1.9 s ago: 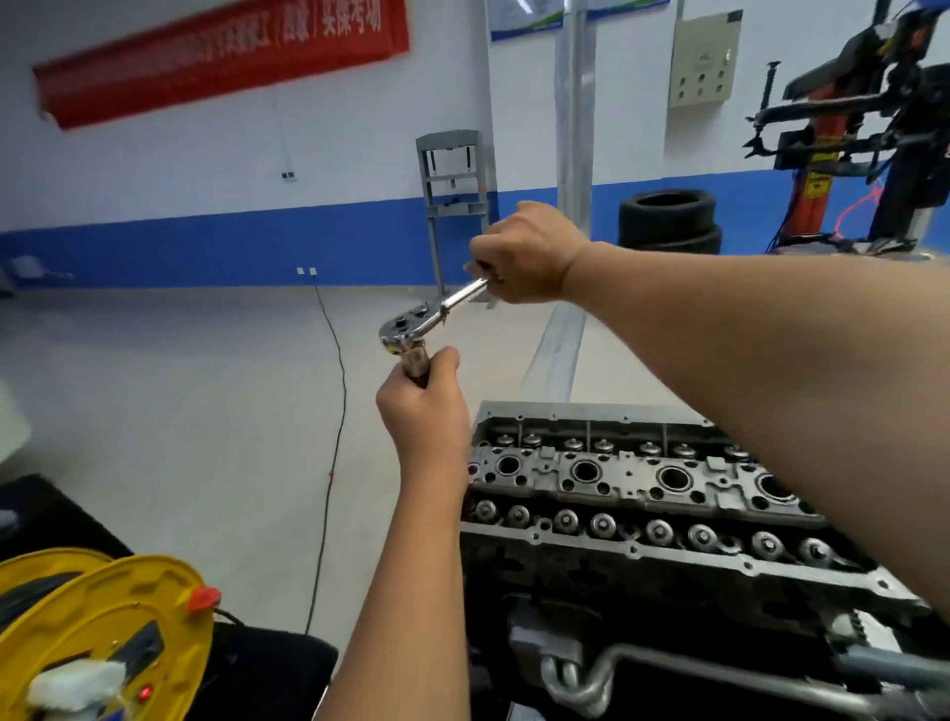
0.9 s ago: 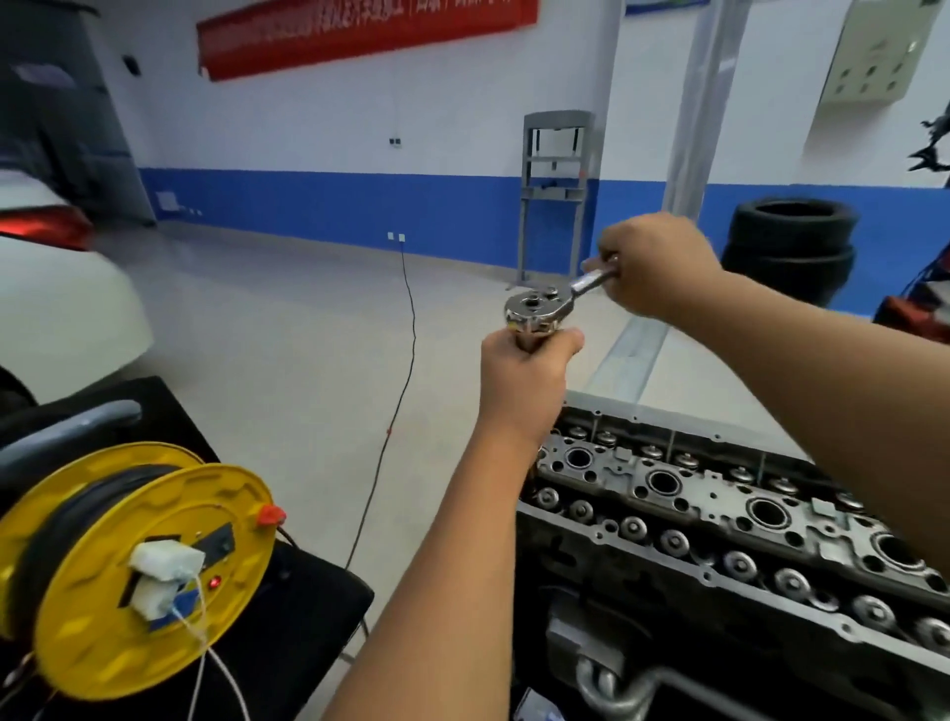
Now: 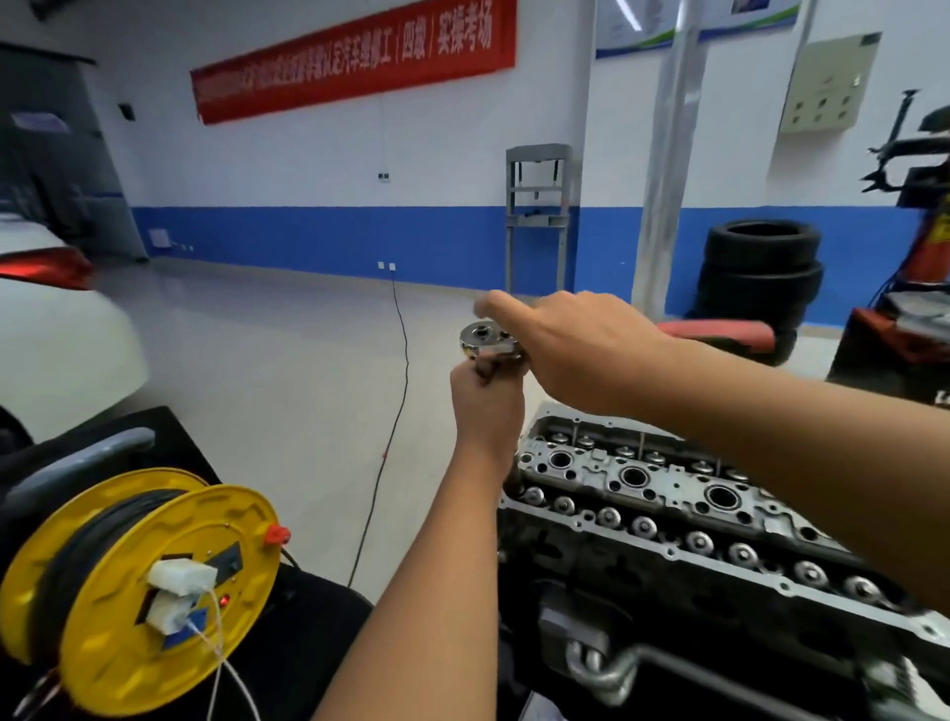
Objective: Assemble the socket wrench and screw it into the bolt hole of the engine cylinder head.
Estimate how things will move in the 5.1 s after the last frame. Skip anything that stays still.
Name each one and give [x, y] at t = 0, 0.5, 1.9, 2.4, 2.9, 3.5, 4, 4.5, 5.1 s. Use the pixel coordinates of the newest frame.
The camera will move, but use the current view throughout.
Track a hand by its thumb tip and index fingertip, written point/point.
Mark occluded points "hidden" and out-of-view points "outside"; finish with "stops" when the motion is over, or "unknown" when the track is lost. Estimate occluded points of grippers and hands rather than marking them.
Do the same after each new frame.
ratchet wrench with red handle: [623, 339] [638, 340] [698, 465] hidden hidden [713, 478] stops
steel extension bar with socket bit: [497, 404] [508, 406] [510, 412] [501, 401] [501, 407] [512, 409] [512, 421] [502, 415] [499, 412]
left hand: [517, 371]/[526, 390] [504, 393]/[527, 389] [508, 419]/[517, 406] [505, 424]/[525, 410] [506, 423]/[506, 398] [519, 432]/[519, 415] [500, 454]/[525, 466] [521, 440]/[525, 433] [514, 444]/[517, 430]
right hand: [540, 340]/[495, 315] [562, 321]/[488, 300] [613, 413]/[620, 415] [487, 365]/[505, 383] [485, 392]/[491, 403] [495, 377]/[498, 391] [464, 322]/[485, 341] [466, 313]/[484, 361] [476, 340]/[481, 368]

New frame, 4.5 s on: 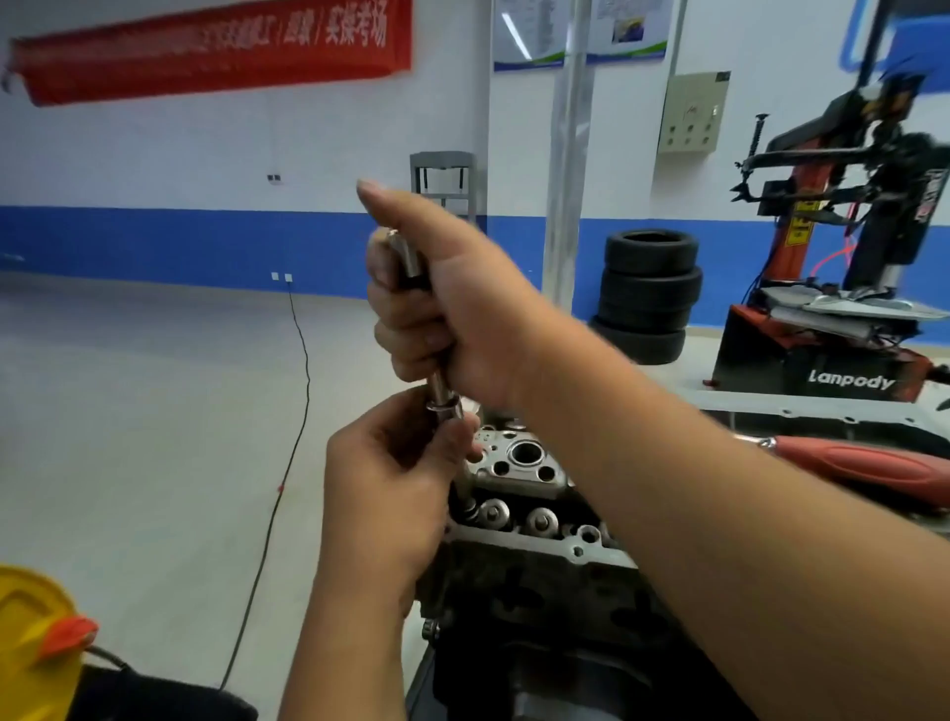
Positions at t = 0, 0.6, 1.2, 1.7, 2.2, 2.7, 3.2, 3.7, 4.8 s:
left hand: [470, 424]/[478, 409] [462, 428]/[465, 405] [477, 422]/[468, 397] [467, 413]/[468, 388] [487, 427]/[453, 399] [466, 412]/[457, 408] [466, 422]/[451, 399] [450, 419]/[456, 393] [450, 422]/[455, 411]
right hand: [368, 192]/[405, 276] [389, 243]/[399, 302] [429, 330]/[410, 350] [426, 328]/[410, 352] [417, 323]/[401, 355] [410, 336]/[420, 364] [412, 325]/[420, 368] [418, 318]/[415, 365] [414, 311]/[398, 372]

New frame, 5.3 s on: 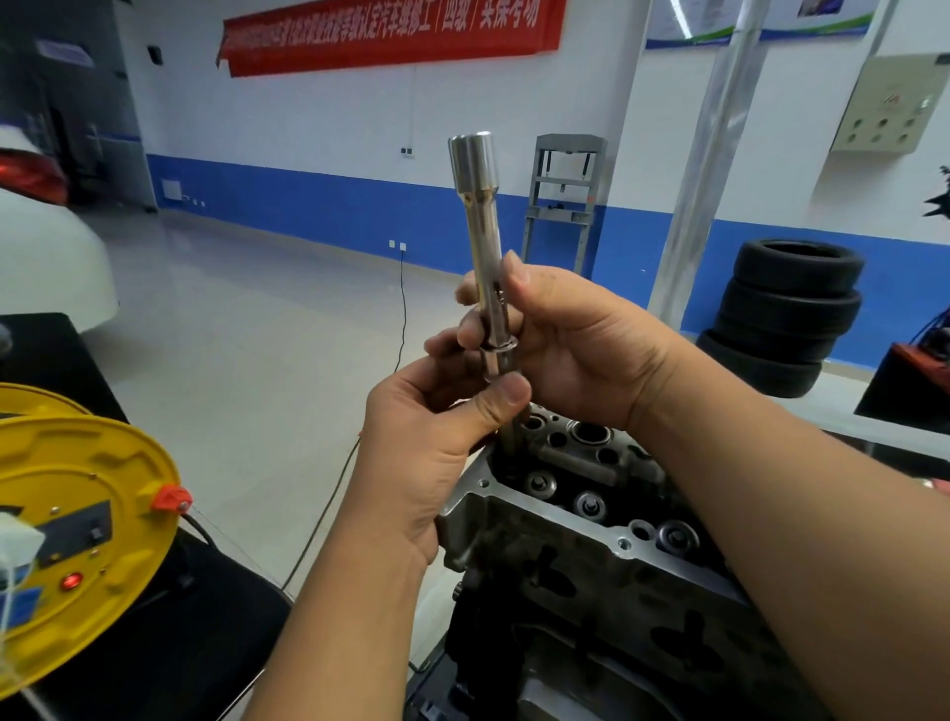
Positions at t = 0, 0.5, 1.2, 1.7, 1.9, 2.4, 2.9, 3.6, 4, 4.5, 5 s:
steel extension bar with socket bit: [494, 311] [494, 309] [494, 311] [492, 307] [493, 311] [503, 311] [496, 311] [517, 311] [509, 310] [505, 311] [498, 306]
left hand: [524, 387]/[514, 359] [497, 354]/[519, 349] [501, 367]/[523, 356] [488, 360]/[515, 343] [509, 373]/[507, 345] [504, 377]/[508, 354] [517, 405]/[512, 352] [504, 358]/[532, 346] [528, 377]/[519, 361] [532, 378]/[531, 349] [520, 371]/[529, 339]
right hand: [486, 271]/[466, 312] [491, 264]/[463, 317] [488, 271]/[461, 321] [480, 272]/[454, 311] [481, 279]/[470, 309] [474, 291]/[477, 313] [482, 277]/[469, 296] [496, 271]/[495, 292] [490, 272]/[486, 292] [489, 265]/[488, 297] [487, 259]/[491, 291]

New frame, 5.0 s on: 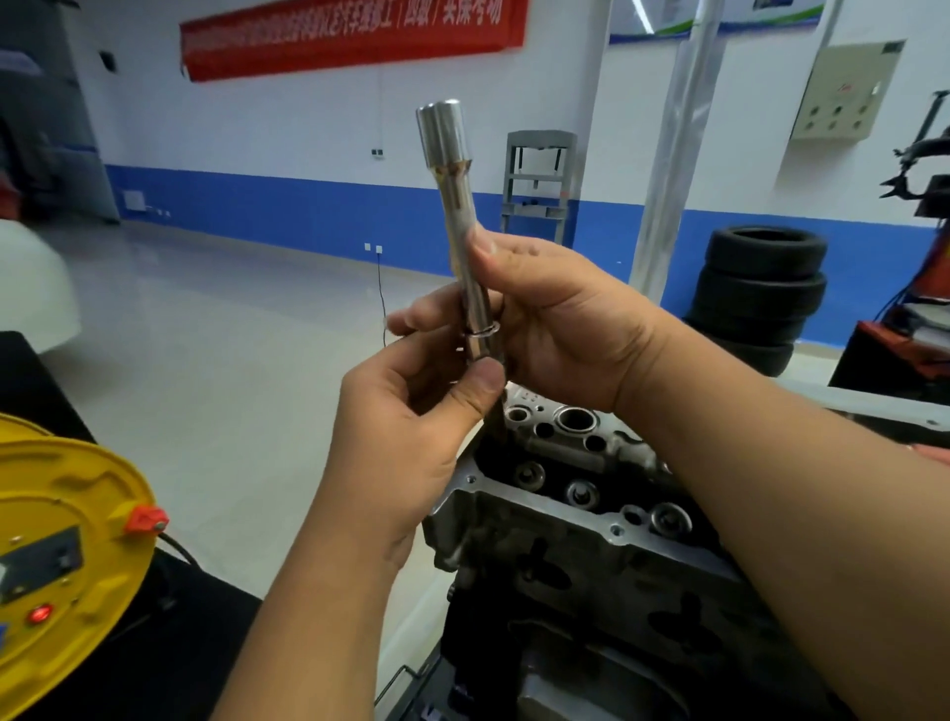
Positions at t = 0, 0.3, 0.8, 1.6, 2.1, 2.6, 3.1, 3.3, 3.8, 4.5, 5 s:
left hand: [500, 361]/[508, 328] [493, 378]/[486, 349] [506, 370]/[496, 341] [469, 367]/[498, 352] [491, 378]/[507, 340] [501, 383]/[509, 343] [520, 397]/[498, 359] [504, 401]/[514, 362] [511, 398]/[496, 353] [504, 397]/[507, 348] [515, 392]/[487, 358]
right hand: [460, 247]/[466, 280] [457, 242]/[430, 294] [455, 253]/[421, 291] [456, 269]/[432, 307] [455, 273]/[452, 297] [461, 282]/[445, 303] [455, 288]/[438, 308] [453, 285]/[436, 313] stops

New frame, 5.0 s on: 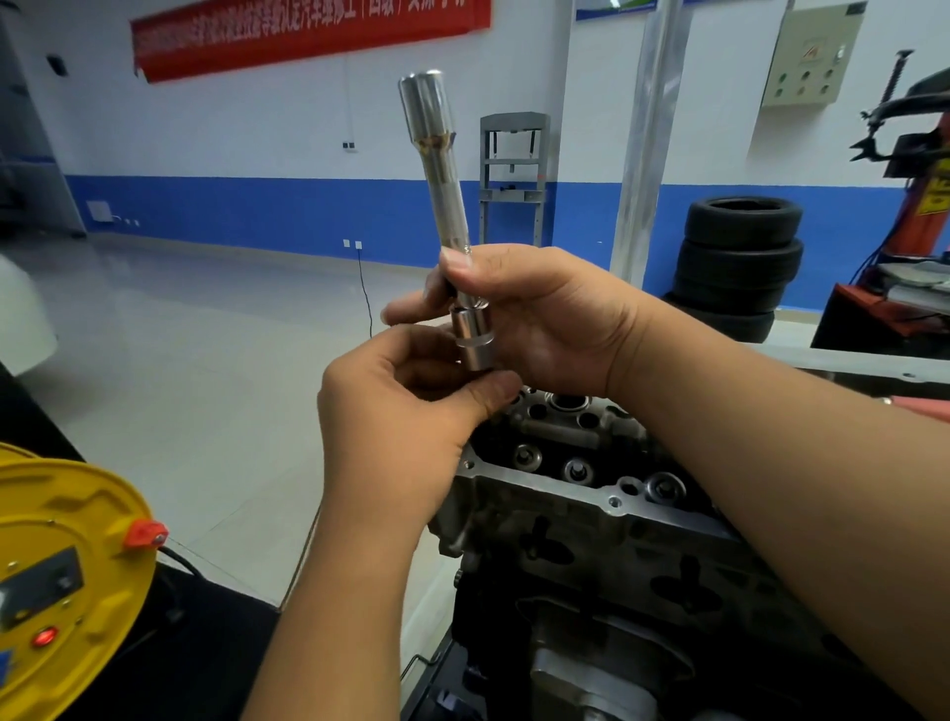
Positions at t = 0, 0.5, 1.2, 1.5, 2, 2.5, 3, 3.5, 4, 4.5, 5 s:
left hand: [507, 376]/[478, 343] [508, 370]/[507, 335] [475, 332]/[507, 306] [500, 322]/[503, 310] [488, 321]/[499, 315] [508, 328]/[499, 318] [477, 323]/[500, 318] [463, 317]/[502, 324] [508, 335]/[509, 326] [506, 364]/[489, 330] [482, 345]/[515, 343]
right hand: [435, 272]/[427, 309] [433, 278]/[422, 294] [452, 246]/[436, 268] [449, 238]/[442, 268] [453, 234]/[453, 266] [453, 235]/[460, 268] [452, 235]/[452, 270] [450, 229]/[457, 265] [448, 228]/[467, 267] [457, 219]/[425, 283] [467, 242]/[478, 280]

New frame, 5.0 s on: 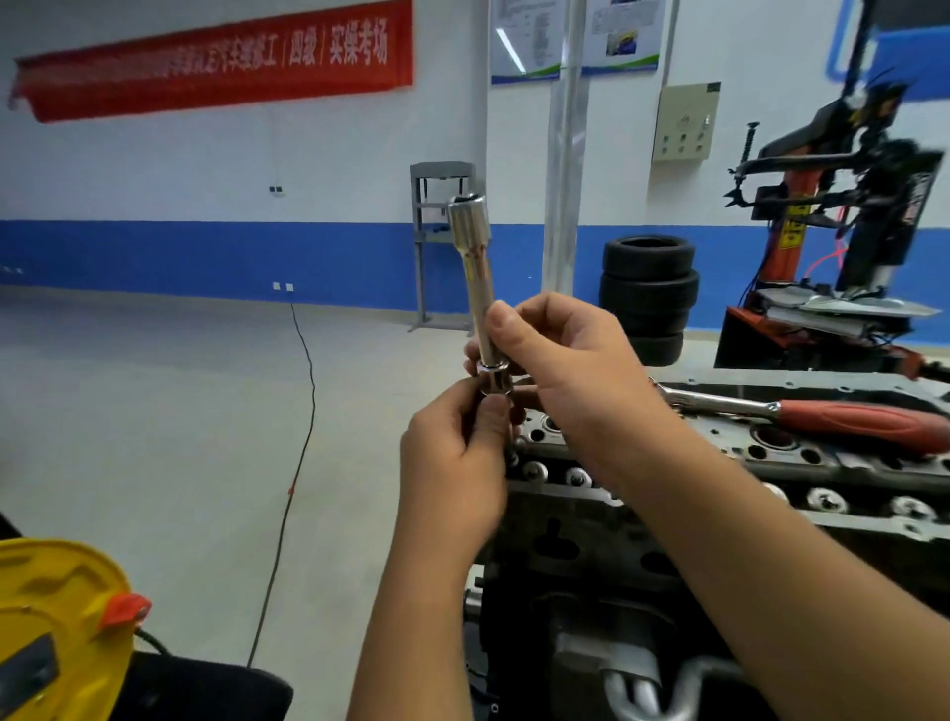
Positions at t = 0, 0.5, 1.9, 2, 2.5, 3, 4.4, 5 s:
left hand: [498, 386]/[522, 383] [501, 378]/[524, 362] [489, 384]/[498, 361] [481, 376]/[509, 357] [492, 378]/[516, 356] [497, 394]/[523, 367] [488, 425]/[516, 399] [492, 416]/[520, 392]
right hand: [491, 311]/[494, 337] [458, 316]/[468, 336] [468, 332]/[471, 351] [480, 324]/[463, 353] [488, 323]/[473, 344] [446, 350]/[471, 356] [461, 335]/[471, 352] [493, 320]/[471, 348]

